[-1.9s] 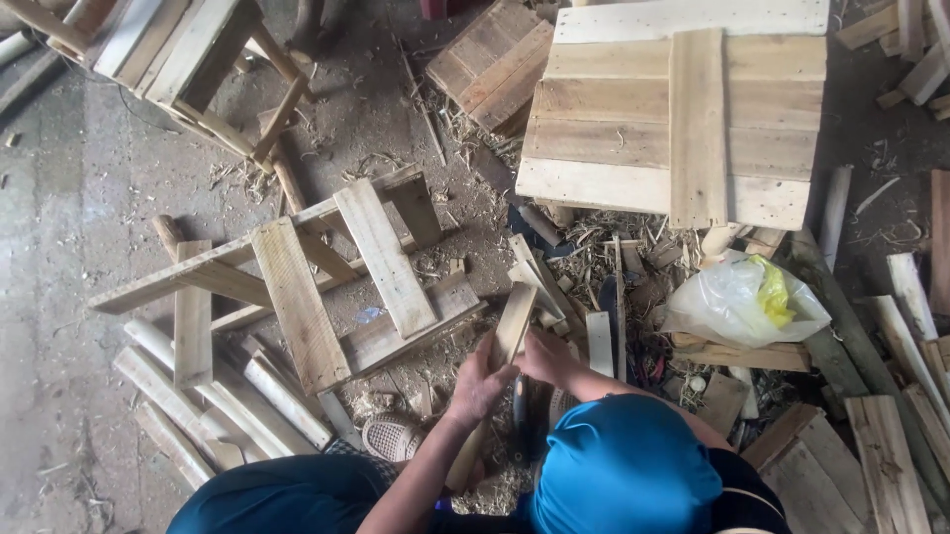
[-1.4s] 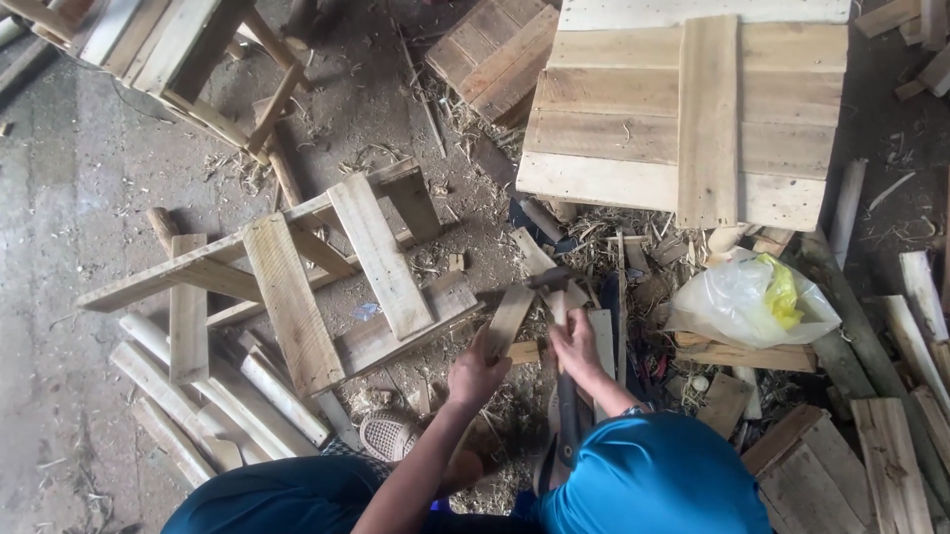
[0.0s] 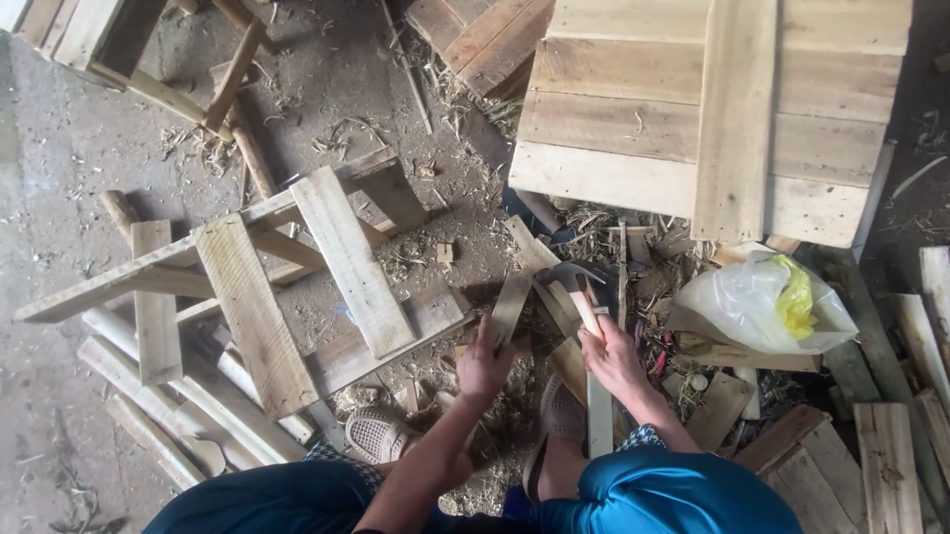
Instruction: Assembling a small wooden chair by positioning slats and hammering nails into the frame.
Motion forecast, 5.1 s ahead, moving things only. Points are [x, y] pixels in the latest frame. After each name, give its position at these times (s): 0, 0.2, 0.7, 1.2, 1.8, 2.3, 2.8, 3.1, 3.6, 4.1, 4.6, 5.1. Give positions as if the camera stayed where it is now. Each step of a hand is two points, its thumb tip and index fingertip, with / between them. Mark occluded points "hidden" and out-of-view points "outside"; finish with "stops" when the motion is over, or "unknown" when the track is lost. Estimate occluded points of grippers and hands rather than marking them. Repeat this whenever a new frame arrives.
short pale wooden slat: [503, 317] [497, 328] [495, 316] [496, 310] [494, 317] [495, 316] [495, 315] [493, 316] [492, 315] [494, 315] [504, 325] [321, 463]
claw hammer: [591, 325] [581, 329] [569, 318] [566, 303] [563, 307] [554, 307] [547, 303] [546, 298] [544, 304] [545, 305] [579, 322] [648, 247]
left hand: [511, 345]/[487, 307] [499, 357]/[476, 319] [502, 341]/[474, 306] [503, 338]/[478, 302] [497, 342]/[475, 308] [496, 344]/[479, 313] [489, 339]/[479, 318] [492, 342]/[483, 316] [494, 343]/[479, 308] [495, 343]/[479, 312] [509, 351]/[488, 315] [324, 514]/[339, 426]
right hand: [581, 334]/[581, 332] [580, 337]/[580, 330] [566, 329]/[569, 309] [561, 306]/[557, 287] [564, 306]/[562, 282] [557, 311]/[551, 285] [551, 301]/[532, 280] [550, 293]/[536, 265] [543, 296]/[535, 283] [537, 301]/[536, 282] [574, 327]/[576, 306] [642, 290]/[643, 306]

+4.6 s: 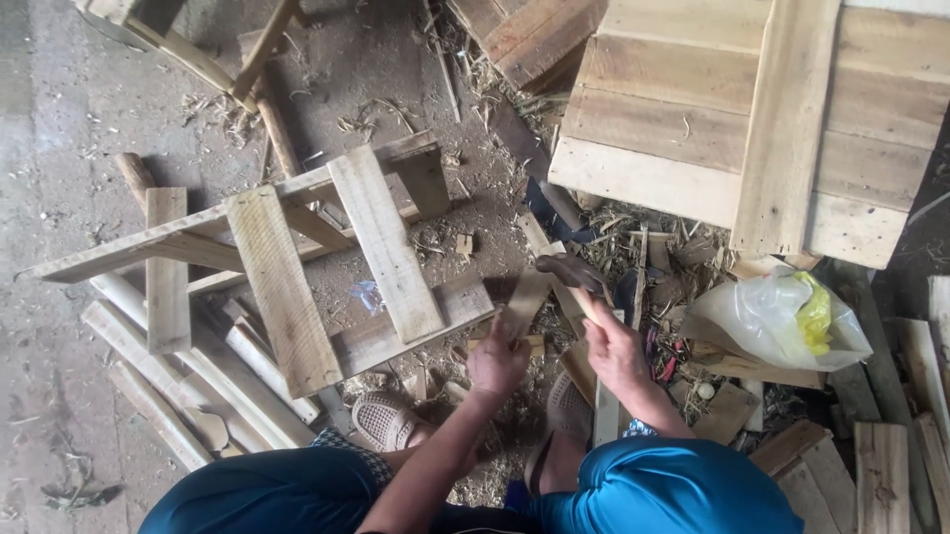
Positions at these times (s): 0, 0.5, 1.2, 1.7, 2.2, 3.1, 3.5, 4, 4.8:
short pale wooden slat: [518, 316] [365, 432] [181, 522] [217, 459] [202, 466] [230, 459] [242, 469] stops
claw hammer: [594, 317] [680, 247] [196, 487] [216, 408] [188, 415] [238, 404] [222, 433] [225, 412] [284, 399]
left hand: [522, 342]/[502, 306] [365, 490]/[374, 404] [196, 482]/[162, 474] [235, 437]/[211, 415] [213, 448]/[203, 420] [231, 438]/[212, 416] [236, 446]/[208, 429] [246, 433]/[213, 429] [234, 425]/[222, 430]
right hand: [588, 323]/[593, 301] [669, 289]/[667, 304] [203, 492]/[144, 480] [224, 418]/[198, 396] [196, 419]/[154, 409] [236, 423]/[243, 408] [209, 447]/[233, 445] [201, 413]/[227, 420] [283, 412]/[298, 411]

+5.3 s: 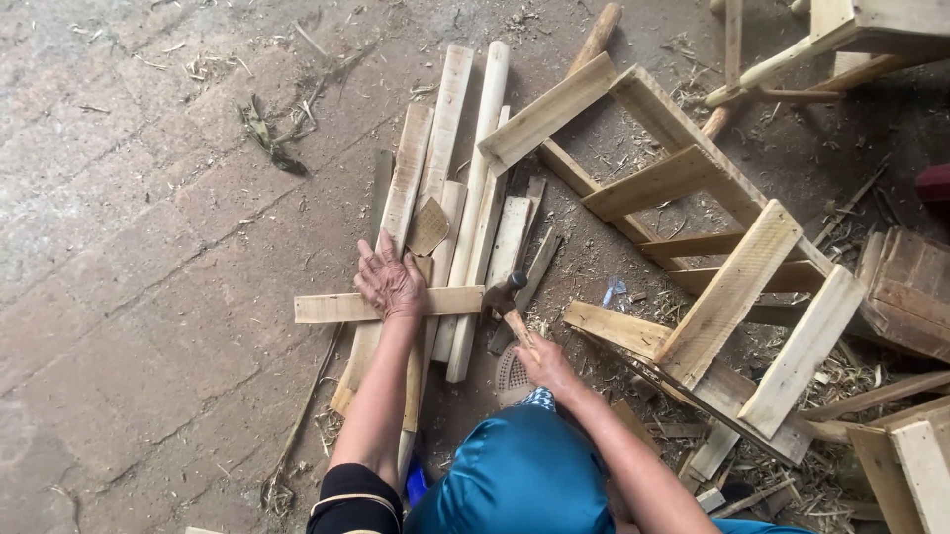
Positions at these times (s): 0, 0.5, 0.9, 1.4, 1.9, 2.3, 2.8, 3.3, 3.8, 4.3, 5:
short pale wooden slat: [386, 306] [385, 304] [390, 305] [394, 285] [400, 278] [387, 273] [413, 276] stops
claw hammer: [522, 335] [528, 336] [523, 331] [525, 352] [519, 354] [584, 396] [605, 441] [637, 514] [629, 516] [632, 512] outside
left hand: [411, 256]/[382, 230] [446, 279]/[422, 237] [468, 263]/[458, 254] [470, 261]/[458, 253] [471, 258]/[460, 237] [451, 237]/[443, 225] [529, 342]/[529, 328] [568, 338]/[565, 334] [581, 367]/[578, 367] [584, 369]/[584, 364] [532, 283]/[538, 282]
right hand: [516, 350]/[519, 352] [521, 353]/[516, 327] [527, 350]/[535, 348] [531, 359]/[531, 373] [530, 379]/[537, 382] [579, 419]/[575, 417] [603, 464]/[604, 461] [631, 526]/[628, 519] [623, 526]/[623, 528] [625, 527]/[623, 528] outside

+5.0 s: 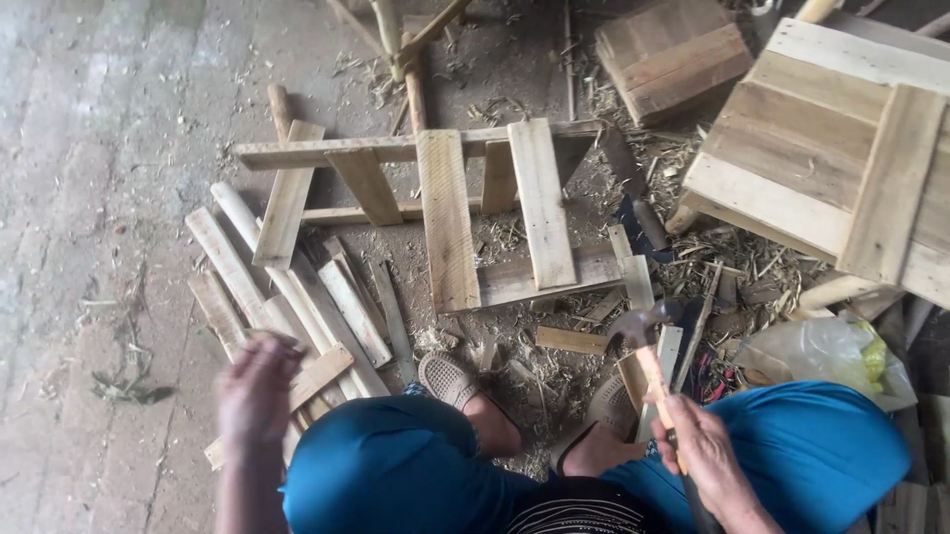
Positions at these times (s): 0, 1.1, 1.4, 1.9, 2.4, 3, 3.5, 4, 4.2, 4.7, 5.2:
claw hammer: [658, 386] [649, 330] [644, 329] [639, 329] [640, 331] [635, 332] [634, 332] [630, 332] [638, 330] [654, 327] [653, 325]
left hand: [273, 345]/[276, 341] [565, 271]/[563, 264] [570, 273]/[570, 262] stops
right hand: [673, 399]/[645, 403] [639, 334]/[625, 307] [635, 337]/[621, 309] [633, 339]/[618, 316] [633, 342]/[621, 323] [628, 342]/[632, 306] [628, 343]/[634, 306] [627, 343]/[632, 307] [631, 342]/[636, 306] [644, 344]/[652, 303] [644, 339]/[647, 299]

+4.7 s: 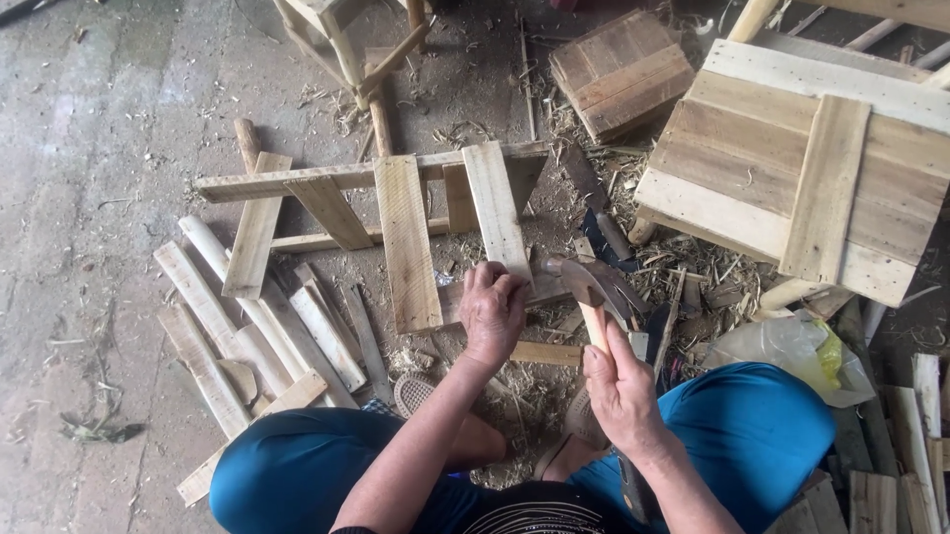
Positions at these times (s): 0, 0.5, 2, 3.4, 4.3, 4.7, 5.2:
claw hammer: [600, 338] [599, 336] [593, 335] [584, 337] [593, 328] stops
left hand: [524, 288]/[521, 284] [526, 288]/[520, 282] [520, 289]/[517, 284] [506, 295]/[497, 266] [516, 303]/[500, 261] stops
right hand: [591, 354]/[597, 315] [590, 350]/[594, 311] [586, 346]/[591, 308] stops

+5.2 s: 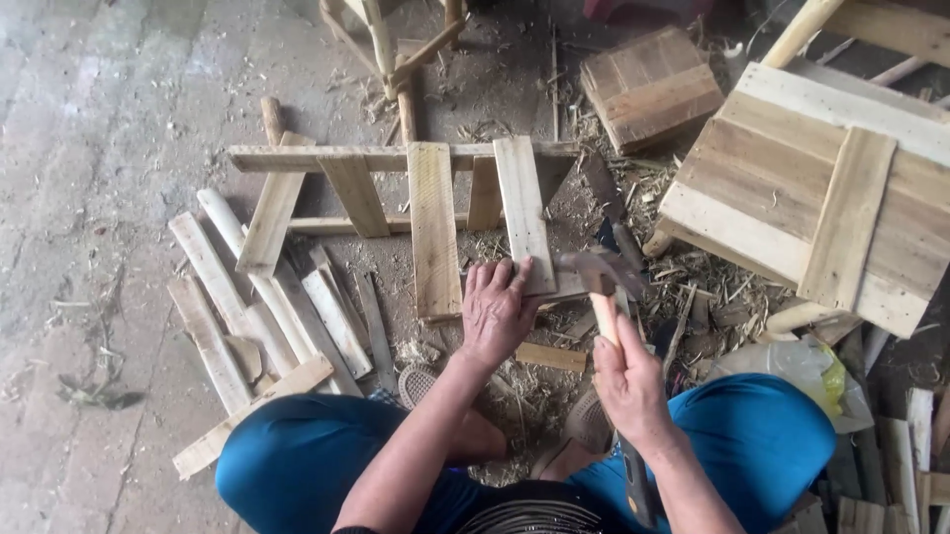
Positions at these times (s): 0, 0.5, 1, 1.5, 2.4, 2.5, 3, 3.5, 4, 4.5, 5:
short pale wooden slat: [272, 395] [272, 395] [272, 395] [272, 395] [272, 395] [272, 395] [272, 395] [272, 395] [235, 436] [254, 441] [266, 434]
claw hammer: [609, 328] [613, 329] [628, 321] [615, 317] [604, 323] [595, 331] [677, 337] [667, 324] [666, 320] [671, 331] [669, 321]
left hand: [541, 299]/[526, 254] [539, 296]/[525, 256] [539, 299]/[525, 256] [539, 300]/[525, 256] [542, 298]/[526, 255] [544, 297]/[527, 254] [546, 300]/[533, 257] [233, 446]/[188, 428] [292, 422]/[256, 409] [309, 392]/[278, 378] [354, 369]/[337, 358]
right hand: [602, 342]/[605, 307] [601, 350]/[609, 316] [608, 331]/[603, 315] [601, 326]/[596, 313] [600, 332]/[598, 322] [585, 336]/[583, 321] [669, 321]/[661, 299] [661, 304]/[653, 299] [649, 299]/[646, 299] [660, 320]/[653, 312] [662, 313]/[653, 307]

